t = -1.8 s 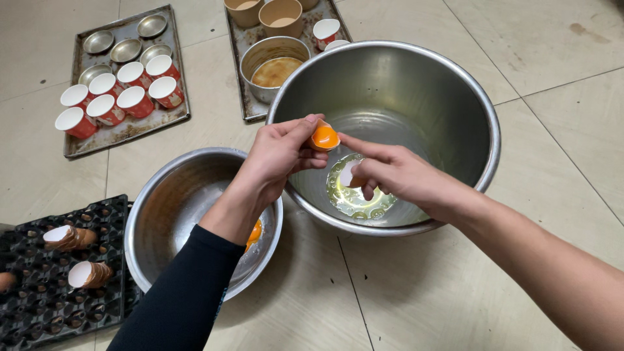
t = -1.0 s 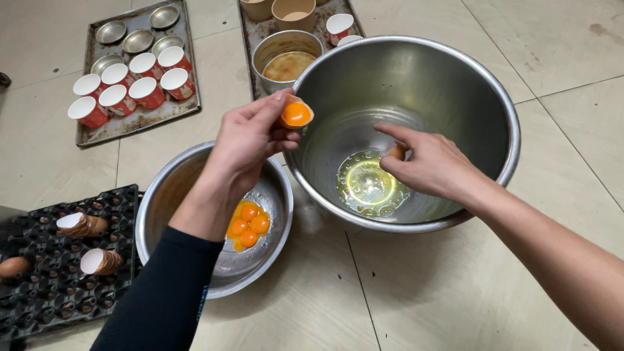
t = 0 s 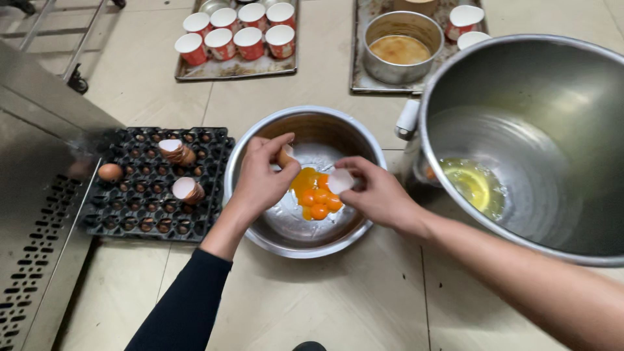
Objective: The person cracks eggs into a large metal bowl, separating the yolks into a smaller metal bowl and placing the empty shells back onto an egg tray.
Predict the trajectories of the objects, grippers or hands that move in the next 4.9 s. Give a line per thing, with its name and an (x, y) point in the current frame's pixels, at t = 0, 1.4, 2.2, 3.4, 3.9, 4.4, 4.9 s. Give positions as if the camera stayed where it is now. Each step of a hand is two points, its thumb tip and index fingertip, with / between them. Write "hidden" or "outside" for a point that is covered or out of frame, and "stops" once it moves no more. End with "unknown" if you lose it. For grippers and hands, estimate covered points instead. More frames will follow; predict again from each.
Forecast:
brown egg: (110, 173) (101, 153) (141, 121) hidden hidden (515, 205) (493, 181)
left hand: (296, 162)/(293, 132) (114, 157)/(104, 147) (145, 125)/(130, 110) (485, 242)/(532, 209) (484, 242)/(536, 214) (486, 240)/(539, 213) (498, 195)/(504, 163)
right hand: (341, 194)/(336, 166) (210, 147)/(204, 139) (234, 125)/(226, 117) (484, 250)/(459, 224) (487, 254)/(458, 221) (482, 253)/(457, 221) (503, 216)/(477, 173)

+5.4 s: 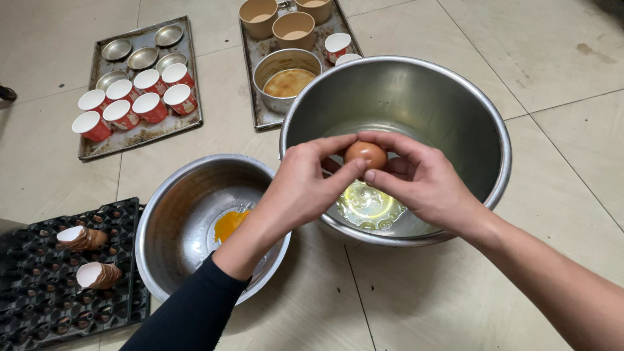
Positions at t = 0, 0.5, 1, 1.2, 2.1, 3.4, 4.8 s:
brown egg: (365, 156) (360, 166) (365, 162) (366, 162) (350, 148) (328, 137) (325, 140)
brown eggshell half: hidden hidden hidden hidden (388, 146) (374, 141) (366, 148)
left hand: (363, 163)/(358, 138) (364, 175)/(359, 154) (364, 172)/(360, 151) (368, 172)/(360, 150) (337, 143)/(349, 133) (333, 155)/(339, 116) (330, 153)/(338, 112)
right hand: (370, 174)/(360, 136) (364, 178)/(354, 151) (368, 173)/(366, 150) (371, 172)/(370, 149) (389, 154)/(380, 130) (377, 158)/(380, 125) (365, 165)/(367, 134)

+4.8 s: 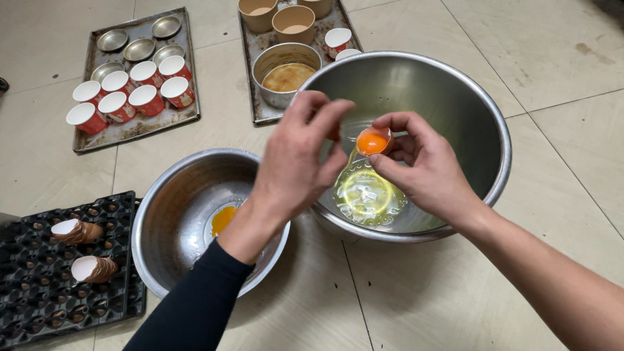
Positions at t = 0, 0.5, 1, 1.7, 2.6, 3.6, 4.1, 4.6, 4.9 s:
brown egg: (333, 132) (350, 138) (346, 132) (340, 132) (341, 132) (344, 127) (342, 124) (335, 120) (326, 123)
brown eggshell half: (373, 141) (380, 136) (402, 132) (393, 151) (386, 156) (382, 162) (367, 164) (403, 154) (412, 150)
left hand: (337, 145)/(347, 104) (351, 156)/(361, 118) (344, 149)/(347, 111) (341, 146)/(342, 110) (343, 147)/(342, 110) (349, 142)/(343, 106) (348, 136)/(338, 103) (338, 133)/(327, 99) (329, 135)/(320, 103)
right hand: (372, 158)/(374, 127) (375, 153)/(373, 117) (390, 148)/(390, 102) (381, 168)/(374, 120) (375, 181)/(357, 132) (376, 177)/(366, 124) (374, 161)/(358, 131) (392, 163)/(386, 122) (408, 168)/(391, 131)

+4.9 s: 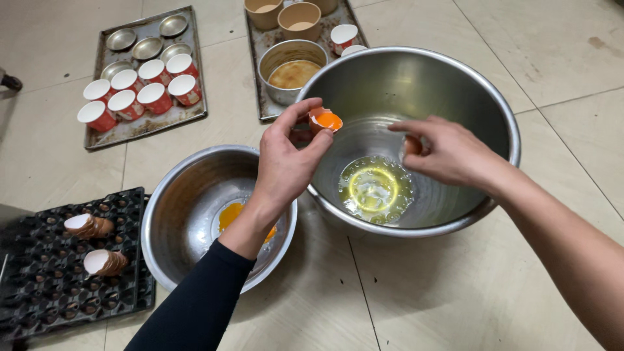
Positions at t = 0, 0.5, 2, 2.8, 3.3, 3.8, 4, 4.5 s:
brown egg: (325, 121) (206, 176) (377, 120) (343, 127) (91, 196) hidden hidden hidden
brown eggshell half: (411, 146) (295, 140) (396, 122) hidden hidden hidden hidden hidden
black plastic egg tray: (72, 260) (72, 260) (72, 260) (72, 260) (72, 260) (72, 260) (72, 260) (75, 231)
left hand: (328, 132)/(318, 100) (211, 183)/(208, 162) (364, 168)/(388, 124) (339, 146)/(334, 101) (106, 199)/(92, 186) (70, 252)/(43, 237) (43, 277)/(34, 291) (74, 255)/(83, 272)
right hand: (408, 165)/(391, 128) (299, 151)/(289, 124) (402, 131)/(370, 106) (354, 146)/(340, 108) (235, 200)/(218, 168) (148, 217)/(144, 204) (120, 214)/(120, 204) (114, 219)/(119, 213)

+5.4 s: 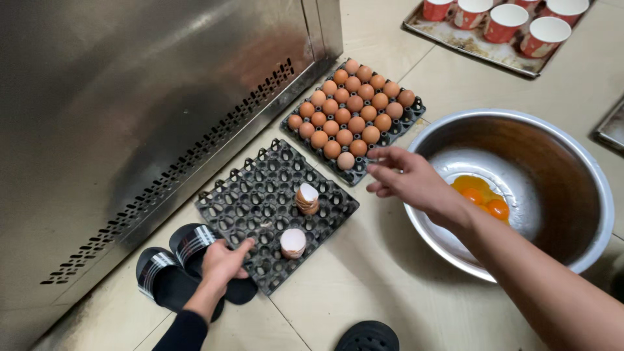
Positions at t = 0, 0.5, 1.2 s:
black plastic egg tray: (276, 214) (282, 186) (282, 186)
stack of eggshells: (307, 199) (301, 180) (299, 169)
stack of eggshells: (293, 244) (289, 226) (268, 200)
left hand: (252, 240)/(241, 249) (262, 219)/(263, 196) (286, 207)/(274, 194)
right hand: (372, 165)/(369, 156) (327, 223)/(319, 194) (303, 188)/(308, 164)

